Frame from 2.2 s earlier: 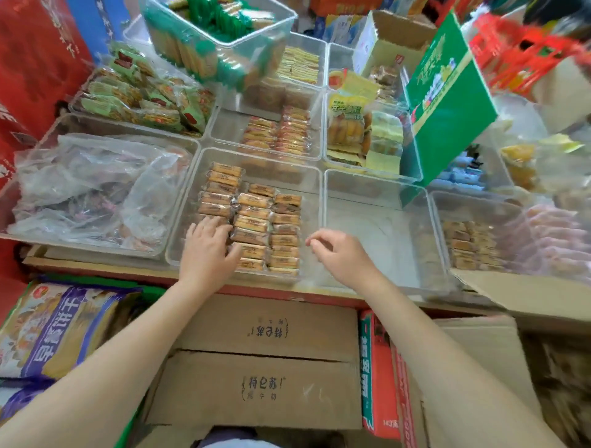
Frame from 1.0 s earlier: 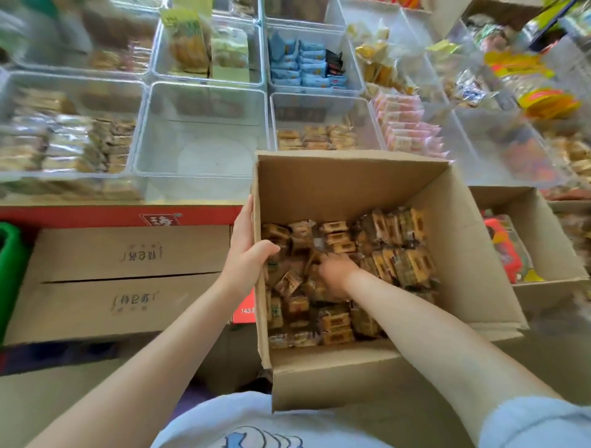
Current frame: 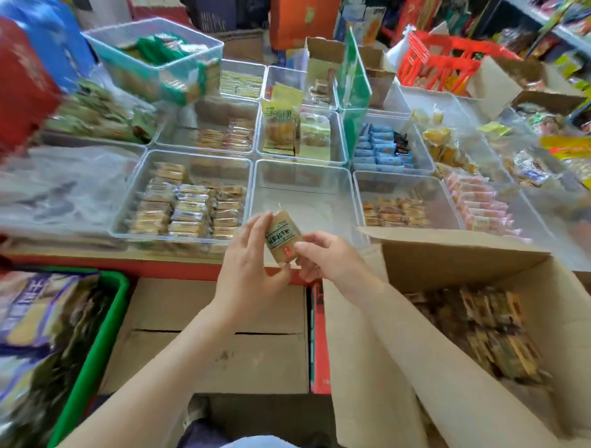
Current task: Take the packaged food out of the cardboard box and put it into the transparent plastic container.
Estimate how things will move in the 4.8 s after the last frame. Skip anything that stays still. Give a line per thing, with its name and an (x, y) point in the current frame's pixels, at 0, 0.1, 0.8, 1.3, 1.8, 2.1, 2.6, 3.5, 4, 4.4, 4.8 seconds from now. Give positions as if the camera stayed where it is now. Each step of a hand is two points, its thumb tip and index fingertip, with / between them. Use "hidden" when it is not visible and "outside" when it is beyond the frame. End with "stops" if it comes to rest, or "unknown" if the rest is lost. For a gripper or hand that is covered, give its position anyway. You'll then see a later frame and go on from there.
wrapped biscuit packet: (283, 237) (248, 224) (205, 189) (194, 184) (190, 184) (190, 184) (188, 183) (197, 183) stops
wrapped biscuit packet: hidden hidden hidden hidden hidden hidden hidden hidden hidden (412, 341) (430, 293)
left hand: (285, 263)/(264, 213) (249, 255)/(226, 203) (157, 214)/(161, 200) (160, 214)/(160, 201) (159, 214)/(159, 201) (159, 214)/(159, 201) (159, 215)/(159, 202) (292, 260)/(295, 253) (392, 305)/(372, 254) (400, 307)/(369, 255) (413, 302)/(383, 257)
right hand: (291, 243)/(289, 244) (256, 228)/(258, 228) (207, 192)/(211, 180) (196, 185)/(201, 179) (180, 181)/(194, 181) (181, 184)/(197, 180) (178, 184)/(195, 174) (336, 220)/(335, 230) (411, 327)/(414, 331) (422, 356)/(416, 346) (427, 277)/(412, 281)

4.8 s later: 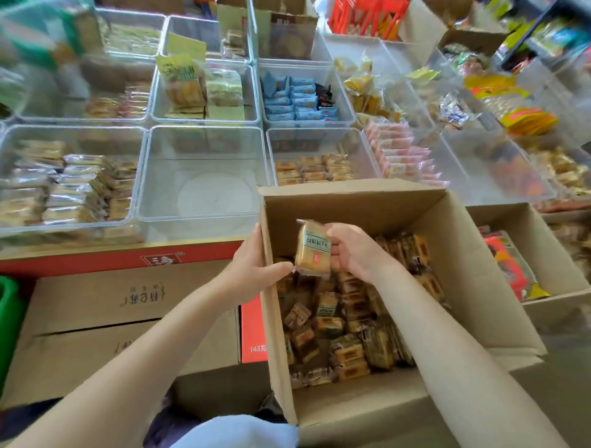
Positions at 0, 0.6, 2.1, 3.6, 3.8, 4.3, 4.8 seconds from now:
wrapped biscuit packet: (313, 248) (130, 184) (83, 154) stops
left hand: (297, 260)/(276, 217) (98, 164)/(125, 185) (23, 198)/(25, 201) (258, 264)/(243, 222) (281, 284)/(263, 231) stops
right hand: (324, 232)/(311, 238) (134, 194)/(128, 175) (80, 148)/(102, 153) (293, 211)/(284, 217) (329, 252)/(322, 258) (298, 322)/(293, 303) (304, 320)/(304, 313)

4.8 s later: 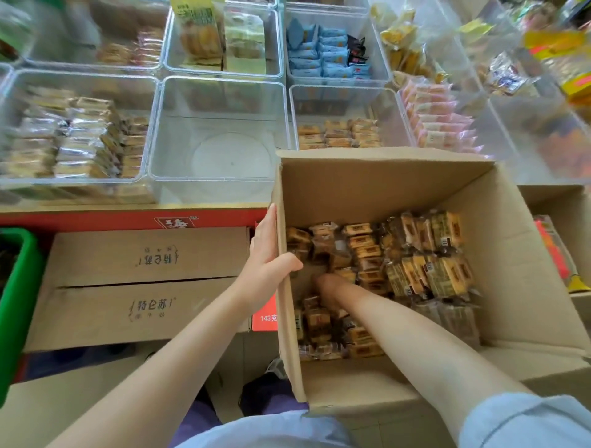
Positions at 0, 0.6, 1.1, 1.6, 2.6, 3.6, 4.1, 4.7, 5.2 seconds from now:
wrapped biscuit packet: hidden (277, 160) (57, 112) (102, 76) (87, 93) (95, 95) stops
wrapped biscuit packet: hidden hidden hidden hidden hidden hidden hidden (340, 234) (218, 202)
left hand: (301, 261)/(283, 201) (224, 148)/(231, 145) (3, 91)/(26, 100) (17, 142)/(29, 134) (20, 146)/(26, 136) (313, 271)/(282, 211) (303, 269)/(280, 213) (308, 260)/(275, 216) (232, 229)/(192, 166)
right hand: (318, 295)/(318, 287) (277, 161)/(272, 153) (17, 121)/(4, 90) (91, 78)/(93, 67) (70, 115)/(79, 94) (335, 213)/(325, 222) (361, 327)/(352, 314) (344, 217)/(330, 238) (214, 184)/(207, 206)

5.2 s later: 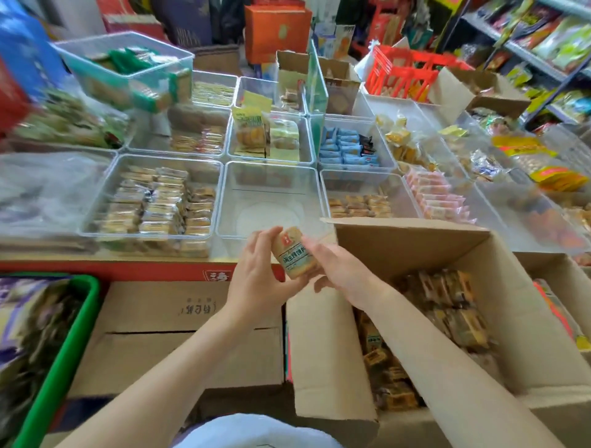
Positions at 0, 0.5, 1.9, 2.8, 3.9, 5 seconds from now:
wrapped biscuit packet: (295, 252) (188, 205) (183, 233) stops
wrapped biscuit packet: hidden hidden hidden (354, 327) (213, 227) (182, 222)
left hand: (304, 272)/(277, 227) (145, 253)/(134, 219) (366, 306)/(331, 260) (367, 315)/(337, 267) (177, 209)/(167, 197) (148, 220)/(150, 217)
right hand: (297, 239)/(285, 255) (186, 211)/(189, 199) (373, 273)/(369, 280) (359, 317)/(362, 319) (203, 221)/(207, 213) (172, 208)/(178, 220)

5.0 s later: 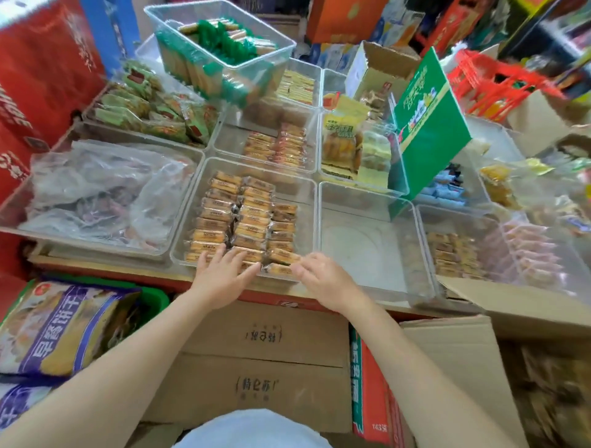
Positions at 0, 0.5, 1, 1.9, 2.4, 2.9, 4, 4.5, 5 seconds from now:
wrapped biscuit packet: hidden hidden (456, 391) (451, 415) (515, 337) (344, 282) (279, 245) (284, 245) (284, 245)
left hand: (263, 262)/(251, 248) (525, 391)/(472, 326) (520, 385)/(470, 319) (517, 383)/(465, 316) (527, 333)/(493, 317) (341, 262)/(327, 257) (258, 265)/(254, 246) (326, 303)/(320, 283) (521, 408)/(477, 338)
right hand: (302, 260)/(297, 268) (519, 336)/(508, 354) (455, 370)/(448, 358) (444, 405)/(444, 384) (536, 343)/(508, 330) (336, 286)/(335, 269) (289, 257)/(271, 234) (403, 293)/(387, 294) (489, 391)/(477, 386)

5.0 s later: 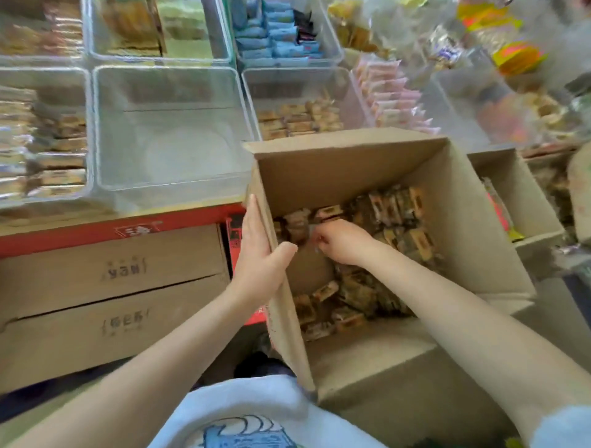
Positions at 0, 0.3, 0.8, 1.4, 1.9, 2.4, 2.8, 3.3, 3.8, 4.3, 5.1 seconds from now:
wrapped biscuit packet: (325, 291) (320, 274) (309, 239) (256, 173) (64, 157) (28, 124) (50, 143) (60, 149) stops
left hand: (294, 244)/(259, 190) (291, 246)/(259, 193) (300, 243)/(269, 191) (268, 201)/(230, 129) (16, 197)/outside outside outside outside (272, 266)/(285, 252) (333, 263)/(326, 268) (340, 251)/(343, 195)
right hand: (320, 242)/(314, 242) (325, 294)/(313, 281) (307, 225)/(305, 233) (254, 162)/(235, 165) (63, 158)/(63, 140) (47, 124)/(40, 113) (65, 148)/(63, 134) (40, 171)/(33, 167) (307, 202)/(300, 219) (347, 277)/(342, 273) (354, 190)/(329, 188)

